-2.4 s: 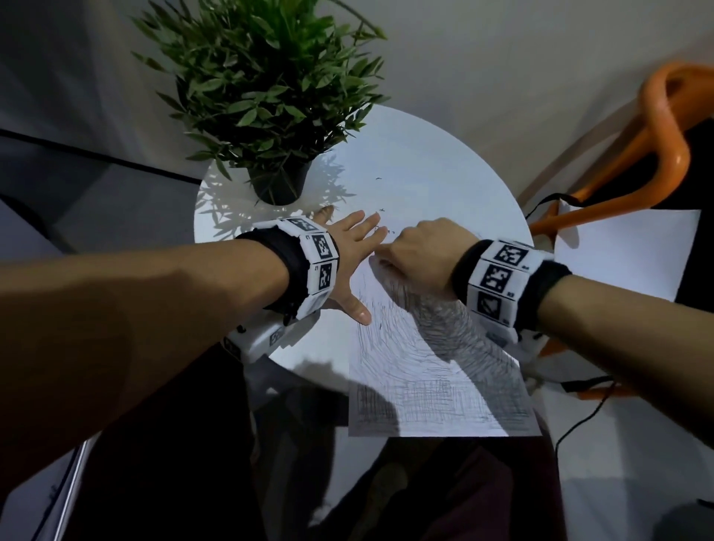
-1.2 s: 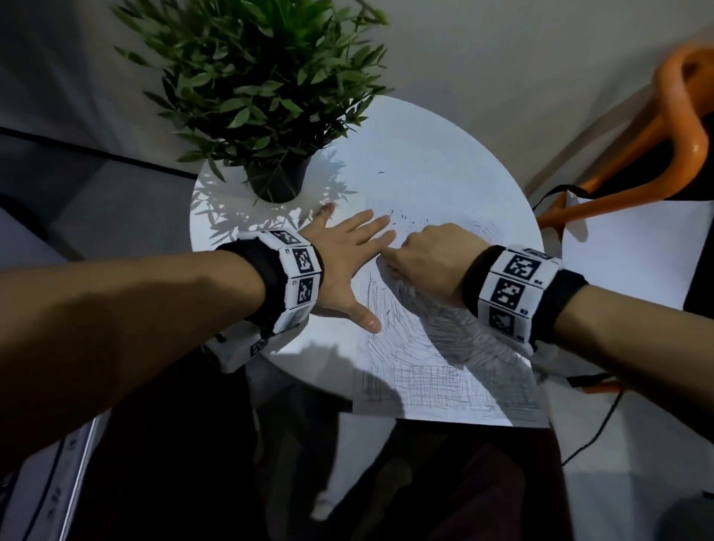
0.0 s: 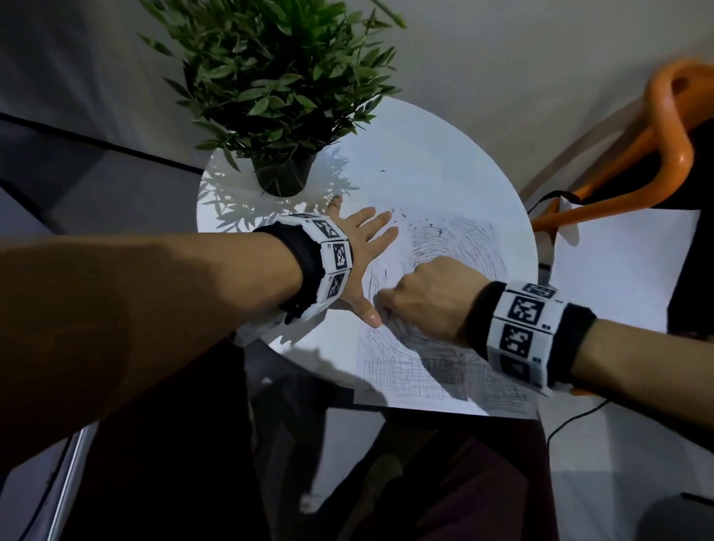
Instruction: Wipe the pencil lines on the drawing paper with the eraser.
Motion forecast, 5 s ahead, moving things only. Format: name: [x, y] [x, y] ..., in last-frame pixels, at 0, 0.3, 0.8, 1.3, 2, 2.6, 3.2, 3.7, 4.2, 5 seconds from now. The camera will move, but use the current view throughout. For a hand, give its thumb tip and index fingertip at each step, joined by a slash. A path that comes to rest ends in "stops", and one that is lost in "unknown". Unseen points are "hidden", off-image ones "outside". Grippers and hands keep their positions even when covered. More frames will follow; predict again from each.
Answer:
left hand: [379, 321]/[392, 223] [380, 320]/[393, 224] [381, 319]/[394, 225] [380, 320]/[394, 224] [380, 225]/[382, 241] [383, 244]/[376, 242] [380, 244]/[380, 241] [370, 235]/[384, 241] [372, 233]/[380, 238] [383, 235]/[382, 241]
right hand: [389, 304]/[384, 302] [393, 288]/[392, 282] [392, 255]/[393, 252] [385, 304]/[382, 299] [385, 242]/[385, 236] [383, 281]/[375, 276] [384, 268]/[385, 270] [385, 261]/[382, 259] [387, 246]/[380, 229] [381, 254]/[371, 241]

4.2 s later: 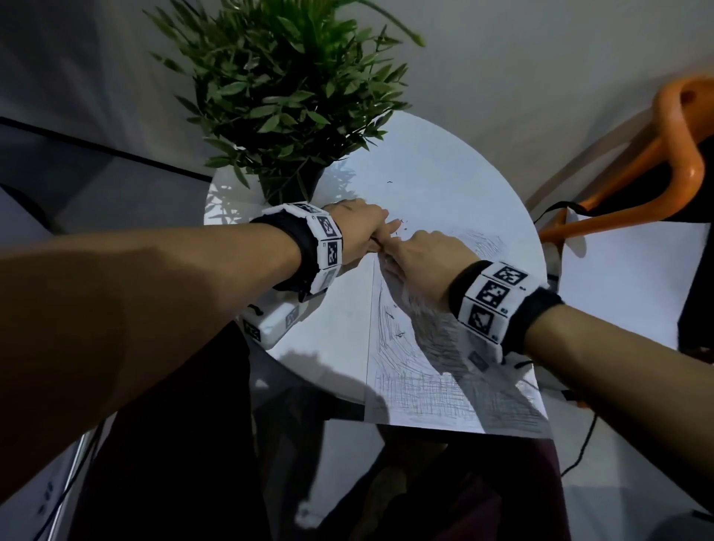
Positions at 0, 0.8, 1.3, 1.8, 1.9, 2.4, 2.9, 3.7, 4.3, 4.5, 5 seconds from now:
left hand: [379, 244]/[387, 249] [390, 247]/[388, 252] [395, 252]/[382, 251] [389, 259]/[379, 256] [387, 263]/[375, 259] [392, 262]/[376, 261] [389, 259]/[380, 256] [387, 259]/[381, 255] [390, 259]/[379, 256] [388, 256]/[386, 251] [391, 258]/[385, 255]
right hand: [394, 259]/[387, 241] [389, 267]/[378, 253] [390, 273]/[380, 261] [390, 286]/[377, 278] [390, 309]/[387, 312] [387, 317]/[390, 320] [395, 291]/[392, 294] [385, 314]/[386, 318] [387, 303]/[389, 303] [388, 279]/[386, 275] [402, 274]/[409, 273]

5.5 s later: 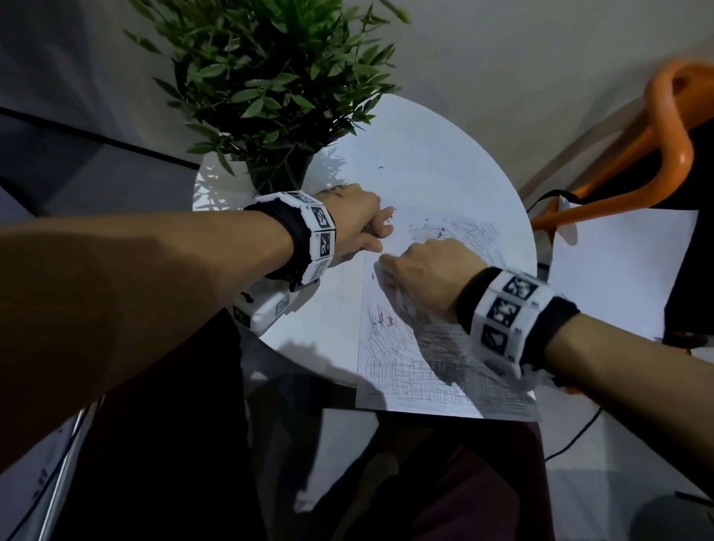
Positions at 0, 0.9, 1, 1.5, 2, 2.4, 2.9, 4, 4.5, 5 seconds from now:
small white eraser: hidden hidden hidden [425, 286] [424, 295] [416, 247] [382, 279] [408, 246] [393, 270] [391, 263]
left hand: [381, 246]/[373, 243] [384, 238]/[377, 236] [380, 246]/[375, 243] [382, 223]/[388, 210] [386, 371]/[357, 258] [381, 368]/[354, 252] [385, 367]/[347, 247] [382, 332]/[372, 240] [379, 334]/[374, 245] [389, 332]/[381, 239]
right hand: [395, 270]/[394, 269] [381, 267]/[374, 251] [380, 291]/[372, 285] [436, 272]/[425, 293] [433, 279]/[422, 303] [422, 242]/[411, 258] [389, 264]/[380, 284] [408, 246]/[396, 250] [396, 265]/[401, 264] [387, 272]/[402, 269]

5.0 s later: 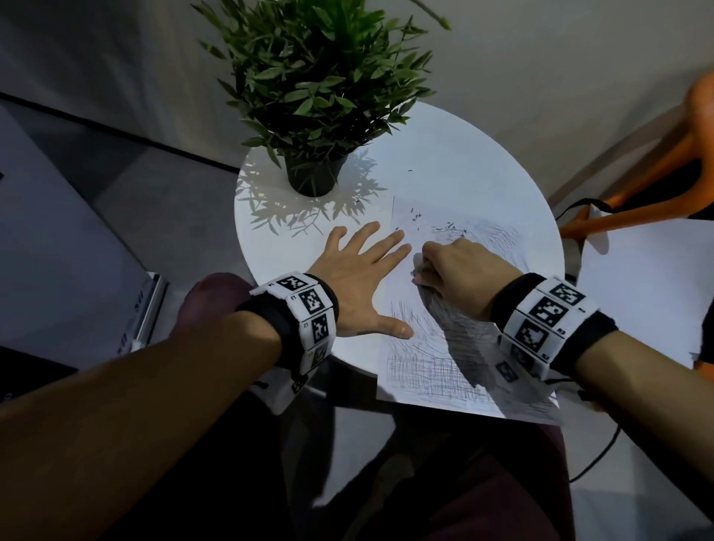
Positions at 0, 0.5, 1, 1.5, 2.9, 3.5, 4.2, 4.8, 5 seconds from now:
left hand: [415, 328]/[409, 238] [413, 335]/[406, 237] [414, 337]/[408, 238] [400, 264]/[416, 242] [364, 245]/[415, 242] [376, 247]/[416, 242] [373, 245]/[418, 238] [364, 247]/[418, 239] [381, 243]/[420, 241]
right hand: [414, 271]/[429, 268] [401, 292]/[410, 291] [410, 262]/[414, 261] [413, 260]/[412, 258] [403, 256]/[396, 247] [397, 285]/[413, 293] [408, 258]/[403, 249] [402, 264]/[398, 256] [397, 309]/[403, 307]

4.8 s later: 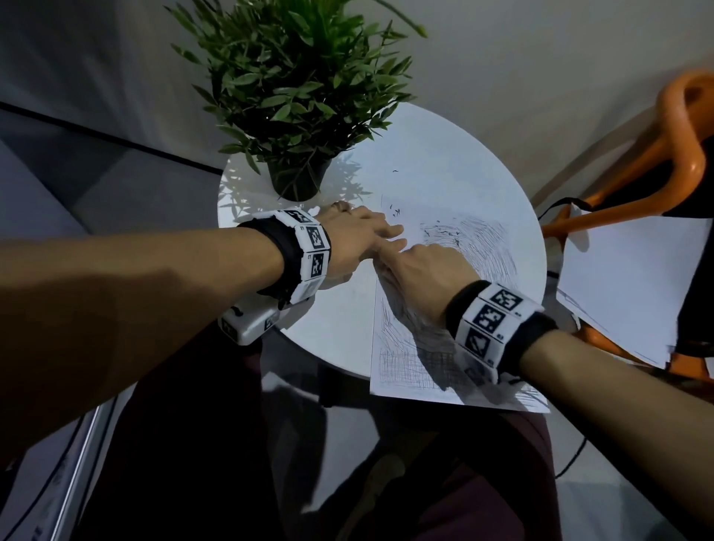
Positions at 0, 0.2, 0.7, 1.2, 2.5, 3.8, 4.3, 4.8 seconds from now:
small white eraser: hidden hidden hidden hidden hidden [418, 296] [407, 288] [429, 230]
left hand: [349, 248]/[403, 239] [366, 243]/[405, 241] [369, 248]/[406, 241] [383, 261]/[405, 243] [382, 261]/[404, 243] [375, 243]/[398, 205] [402, 344]/[361, 288] [401, 343]/[361, 285]
right hand: [387, 264]/[383, 257] [383, 309]/[388, 307] [390, 315]/[397, 313] [385, 316]/[391, 317] [386, 319]/[389, 318] [421, 292]/[411, 305] [411, 276]/[405, 295] [428, 230]/[420, 240]

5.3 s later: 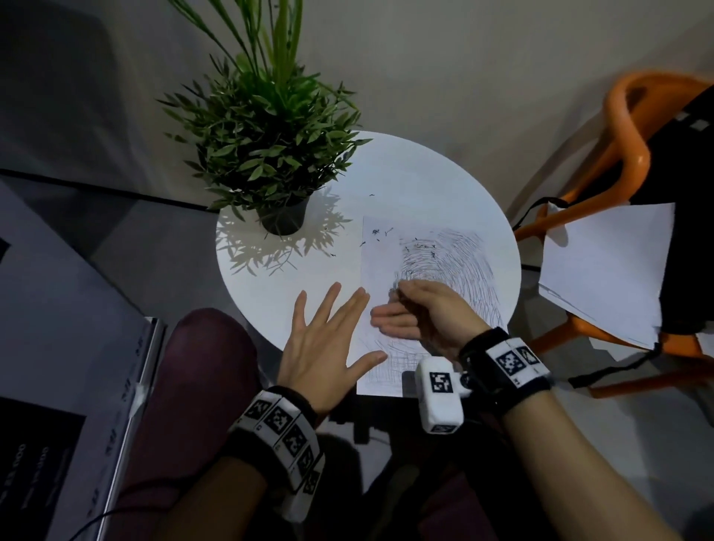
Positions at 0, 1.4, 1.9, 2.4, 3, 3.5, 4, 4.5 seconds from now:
small white eraser: [395, 292] [377, 303] hidden hidden hidden [407, 278] [370, 299] hidden
left hand: [387, 349]/[363, 293] [378, 356]/[373, 278] [379, 359]/[379, 281] [376, 356]/[372, 280] [377, 359]/[375, 282] [374, 359]/[370, 277] stops
right hand: [403, 277]/[398, 293] [378, 299]/[383, 298] [362, 305]/[364, 298] [363, 329]/[359, 311] [368, 315]/[367, 307] [408, 278]/[405, 278] [363, 304]/[372, 304] [361, 299]/[370, 297]

